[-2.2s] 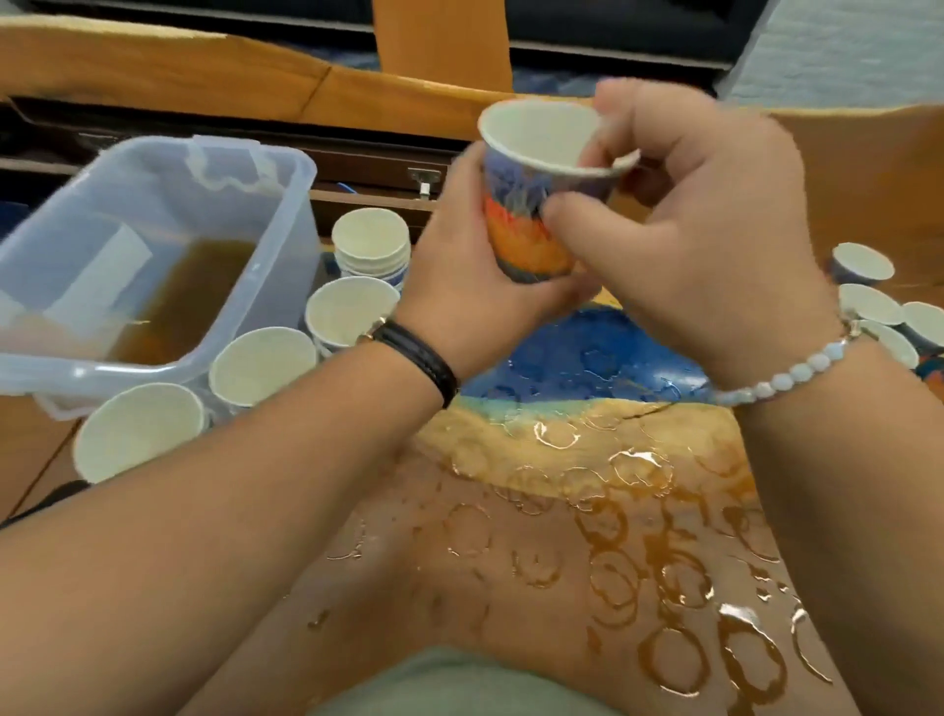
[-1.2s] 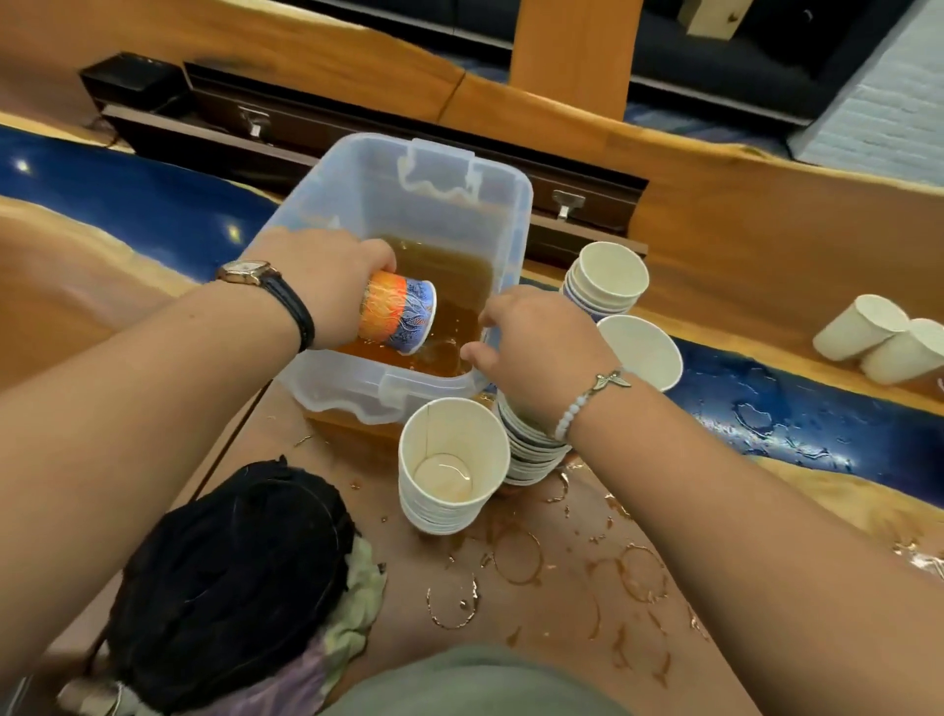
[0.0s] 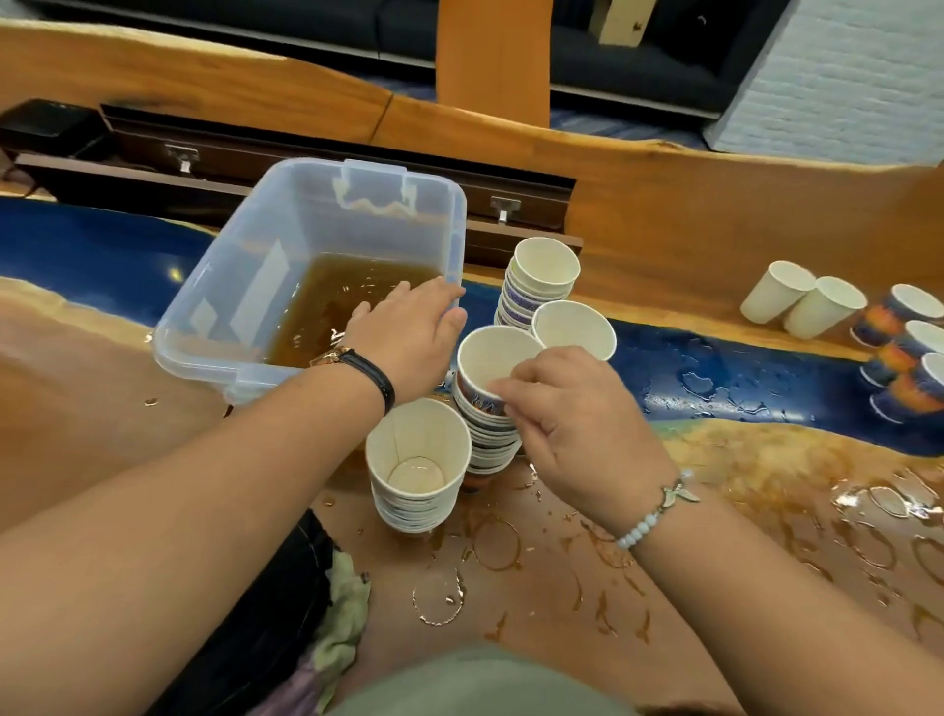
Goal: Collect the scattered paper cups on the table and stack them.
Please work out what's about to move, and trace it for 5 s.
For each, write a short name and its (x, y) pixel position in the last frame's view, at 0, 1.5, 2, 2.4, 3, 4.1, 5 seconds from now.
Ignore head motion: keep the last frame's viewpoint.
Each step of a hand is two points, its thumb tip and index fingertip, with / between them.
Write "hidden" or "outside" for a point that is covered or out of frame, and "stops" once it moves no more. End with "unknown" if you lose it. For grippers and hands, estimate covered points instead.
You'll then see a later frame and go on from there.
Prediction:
blue and orange paper cup: (915, 390) (899, 383) (738, 361) (660, 382) (670, 391) stops
white paper cup: (777, 291) (777, 291) (777, 291) (777, 291) (777, 291) (786, 292) (650, 330)
white paper cup: (823, 307) (823, 307) (823, 307) (823, 307) (804, 317) (804, 313) (732, 434)
left hand: (458, 301)/(460, 283) (885, 365)/(862, 322) (760, 410)/(730, 354) (707, 411)/(659, 362) (721, 380)/(656, 336) (785, 303)/(805, 271) (660, 361)/(647, 298)
right hand: (514, 398)/(493, 386) (922, 386)/(914, 373) (773, 381)/(768, 379) (682, 418)/(688, 410) (812, 289)/(808, 271) (809, 312)/(820, 283) (742, 458)/(731, 379)

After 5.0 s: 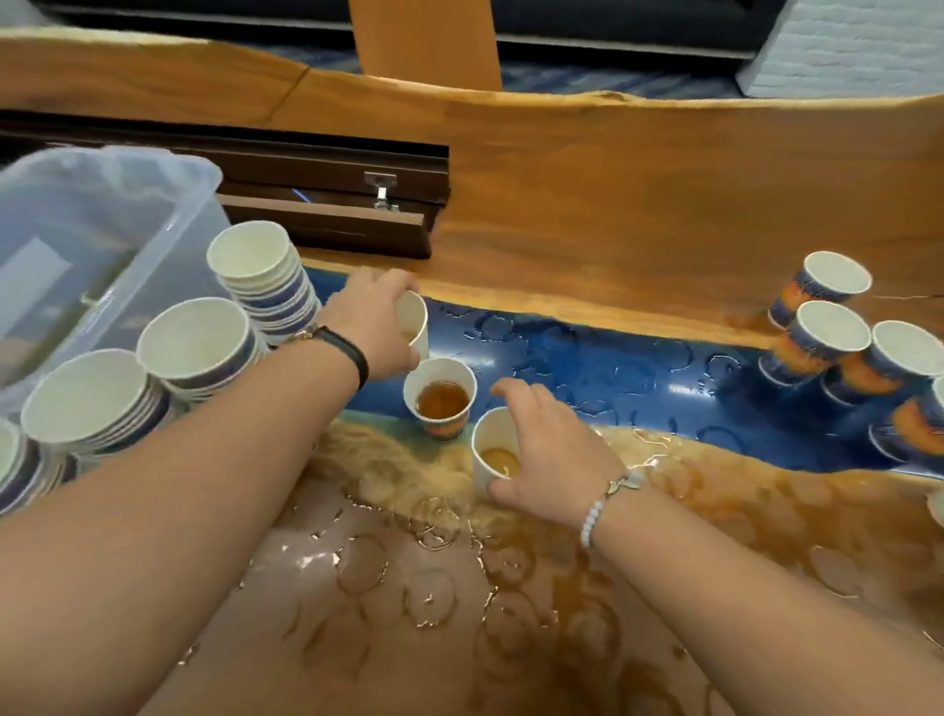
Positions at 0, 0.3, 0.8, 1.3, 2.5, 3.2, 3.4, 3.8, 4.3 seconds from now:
white paper cup: (409, 325) (369, 368) (383, 480) hidden hidden hidden (384, 461) stops
white paper cup: (497, 447) (459, 474) (437, 484) (446, 493) stops
blue and orange paper cup: (814, 343) (814, 343) (814, 343) (814, 343) (806, 345) (438, 554) (339, 629) (308, 594) (311, 618)
blue and orange paper cup: (885, 363) (885, 363) (885, 363) (885, 363) (848, 368) (522, 585) (441, 628) (387, 601) (404, 592)
left hand: (418, 361)/(416, 287) (378, 403)/(365, 318) (393, 515)/(389, 433) (598, 422)/(591, 307) (806, 371)/(801, 309) (462, 598)/(455, 461) (363, 680)/(357, 537) (341, 630)/(313, 526) (414, 575)/(378, 441)
right hand: (479, 479)/(487, 383) (433, 507)/(454, 411) (407, 529)/(435, 431) (667, 450)/(696, 394) (854, 388)/(843, 332) (502, 630)/(496, 528) (426, 682)/(436, 566) (362, 646)/(387, 545) (495, 572)/(556, 458)

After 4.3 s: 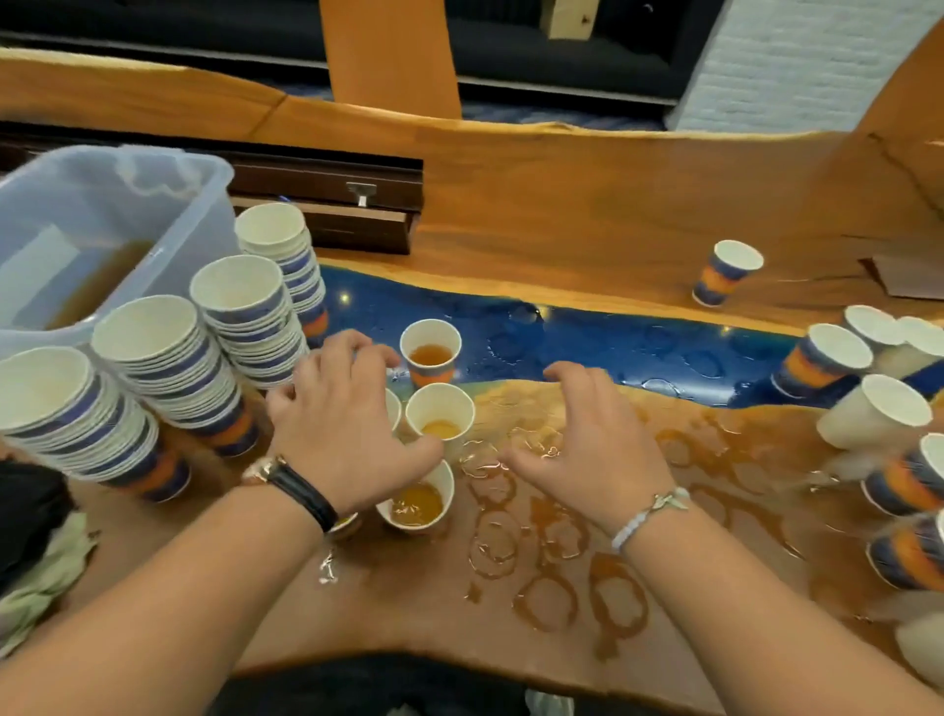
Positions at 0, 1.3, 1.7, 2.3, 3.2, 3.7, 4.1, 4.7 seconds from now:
blue and orange paper cup: (727, 273) (740, 272) (726, 281) (554, 348) (500, 373) stops
blue and orange paper cup: (820, 360) (805, 363) (791, 359) (564, 460) (506, 503) stops
white paper cup: (873, 412) (873, 412) (873, 412) (873, 412) (873, 412) (873, 412) (893, 409) (717, 378)
blue and orange paper cup: (909, 477) (909, 477) (909, 477) (909, 477) (909, 477) (934, 473) (910, 469) (753, 434)
left hand: (437, 434)/(398, 353) (754, 304)/(756, 237) (728, 296)/(733, 259) (553, 372)/(565, 327) (577, 392)/(587, 325) (849, 457)/(856, 379) (882, 430)/(874, 397) (711, 388)/(694, 380)
right hand: (495, 444)/(536, 362) (799, 368)/(791, 330) (791, 367)/(781, 326) (557, 479)/(552, 412) (663, 453)/(685, 372) (928, 476)/outside (896, 474)/(930, 444) (741, 456)/(752, 398)

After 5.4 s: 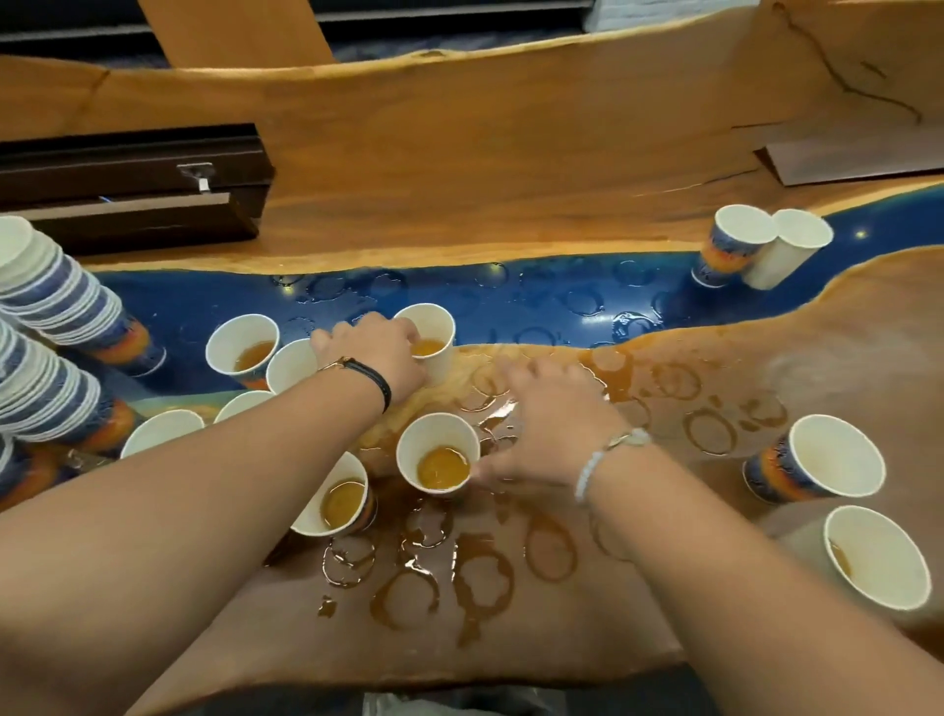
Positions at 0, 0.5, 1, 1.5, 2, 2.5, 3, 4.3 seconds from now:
blue and orange paper cup: (816, 461) (775, 454) (505, 385) stops
white paper cup: (861, 558) (861, 558) (861, 558) (861, 558) (788, 560) (669, 481) (526, 457) hidden
blue and orange paper cup: (733, 245) (733, 245) (733, 245) (733, 245) (733, 245) (733, 245) (733, 245) (715, 235)
white paper cup: (788, 248) (788, 248) (788, 248) (788, 248) (788, 248) (788, 248) (788, 248) (768, 253)
left hand: (428, 354)/(415, 332) (617, 353)/(623, 289) (498, 322)/(490, 284) (488, 357)/(490, 305) (528, 371)/(533, 318) (508, 361)/(511, 308) (520, 328)/(520, 277) (723, 240)/(702, 241)
right hand: (466, 468)/(497, 359) (763, 464)/(774, 410) (493, 400)/(491, 337) (674, 478)/(722, 396) (739, 509)/(766, 453) (673, 485)/(674, 430) (504, 502)/(516, 407) (739, 265)/(788, 233)

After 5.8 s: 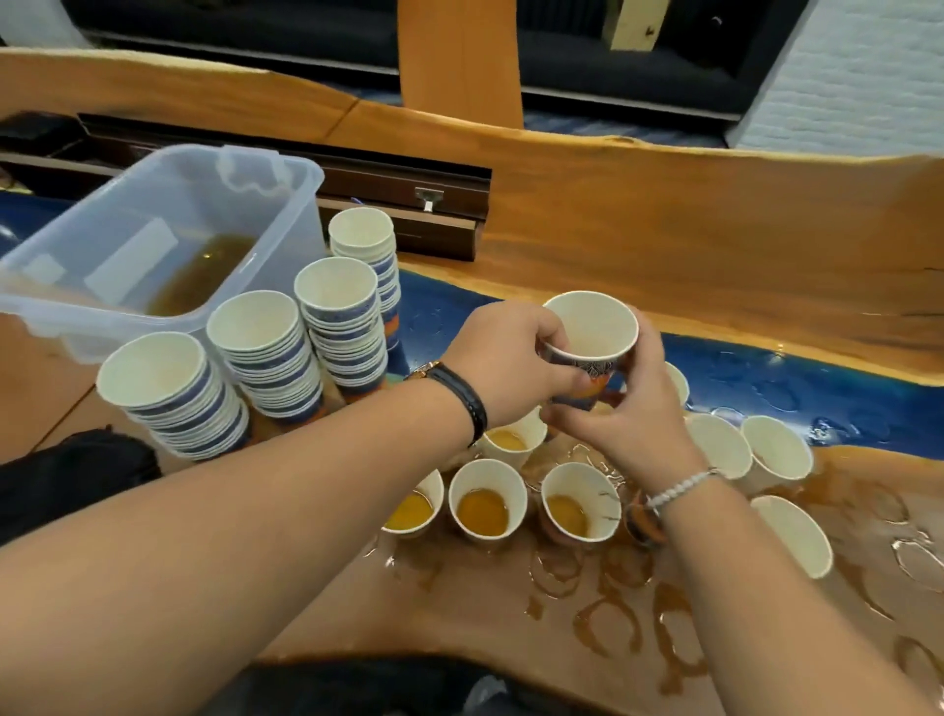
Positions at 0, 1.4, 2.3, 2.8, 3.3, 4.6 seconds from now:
blue and orange paper cup: (490, 357) (490, 357) (490, 357) (487, 365) (369, 157) (140, 257)
blue and orange paper cup: (588, 343) (218, 224) (312, 281) stops
left hand: (592, 376)/(570, 366) (170, 228)/(174, 218) (200, 253)/(182, 225) (193, 247)/(171, 225) (191, 218)/(164, 166) (126, 296)/(138, 233)
right hand: (536, 410)/(600, 305) (251, 240)/(208, 171) (335, 230)/(419, 214) (467, 366)/(480, 335) (353, 170)/(347, 97) (220, 266)/(259, 261)

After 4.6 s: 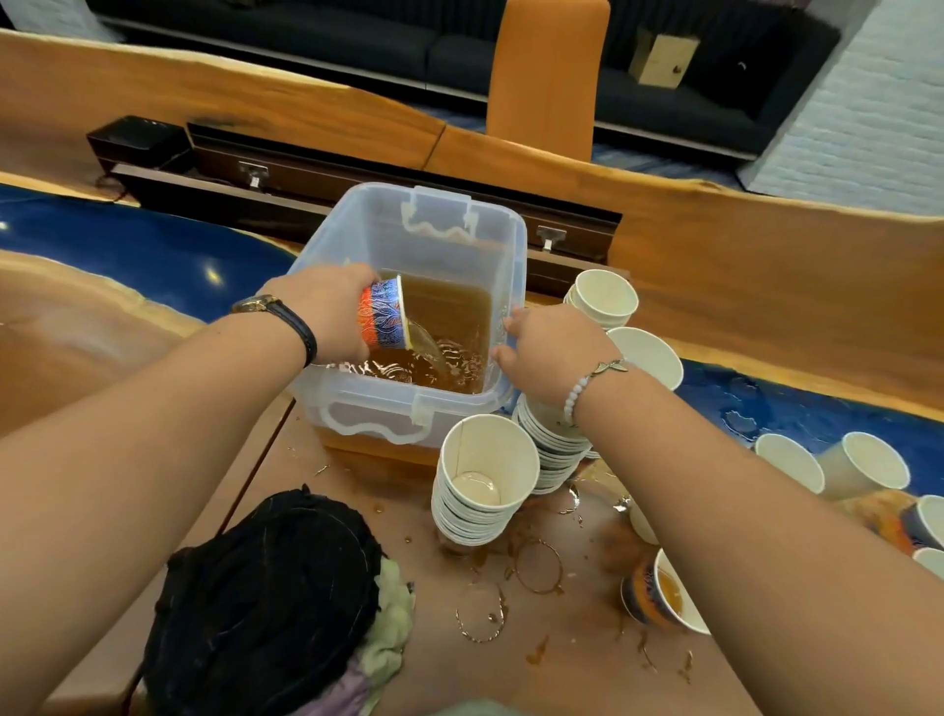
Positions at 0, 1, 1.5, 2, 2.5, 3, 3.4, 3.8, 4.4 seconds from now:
blue and orange paper cup: (382, 313) (676, 309) (647, 362) (647, 362) (647, 362) (647, 362) (647, 362) (647, 362) hidden
white paper cup: (643, 520) (643, 520) (668, 502) (730, 432) (548, 256) (422, 289) (404, 322) (404, 322) (554, 360)
left hand: (372, 356)/(378, 286) (539, 329)/(530, 282) (538, 332)/(533, 310) (539, 331)/(534, 301) (605, 335)/(560, 241) (419, 338)/(395, 258) (389, 352)/(389, 291) (374, 340)/(385, 289) (506, 397)/(489, 300)
right hand: (489, 332)/(505, 323) (705, 317)/(697, 326) (662, 505)/(664, 438) (720, 432)/(725, 382) (524, 260)/(521, 154) (506, 350)/(509, 359) (504, 352)/(504, 350) (505, 353)/(503, 348) (599, 360)/(588, 369)

